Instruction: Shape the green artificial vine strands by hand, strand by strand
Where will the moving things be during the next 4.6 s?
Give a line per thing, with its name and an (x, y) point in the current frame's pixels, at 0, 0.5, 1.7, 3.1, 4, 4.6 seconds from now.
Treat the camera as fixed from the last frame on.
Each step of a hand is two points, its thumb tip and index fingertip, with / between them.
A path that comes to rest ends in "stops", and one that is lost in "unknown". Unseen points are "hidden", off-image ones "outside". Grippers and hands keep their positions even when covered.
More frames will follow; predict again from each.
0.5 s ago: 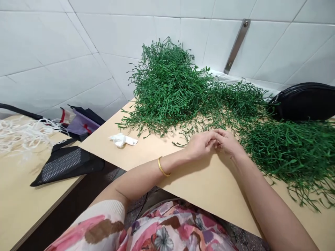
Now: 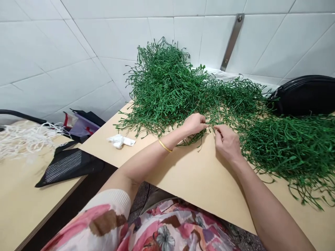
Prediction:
green artificial vine sprig: (195, 137) (194, 123) (222, 143) (223, 134) (244, 150) (212, 104)
left hand: (207, 124)/(204, 127) (201, 101)/(198, 100) (207, 116)/(208, 117) (228, 135)/(229, 139) (206, 122)/(206, 122) (225, 172)/(226, 174)
right hand: (216, 132)/(212, 128) (206, 138)/(205, 134) (225, 131)/(221, 133) (223, 140)/(221, 135) (264, 120)/(267, 118) (219, 94)/(215, 98)

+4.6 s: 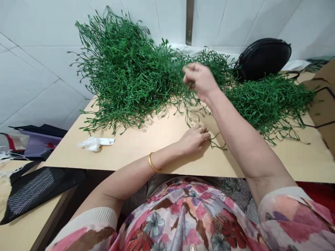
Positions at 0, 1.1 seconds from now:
green artificial vine sprig: (182, 82) (182, 105)
left hand: (207, 142)/(208, 144) (186, 87)/(185, 89)
right hand: (186, 70)/(184, 75) (238, 118)/(236, 120)

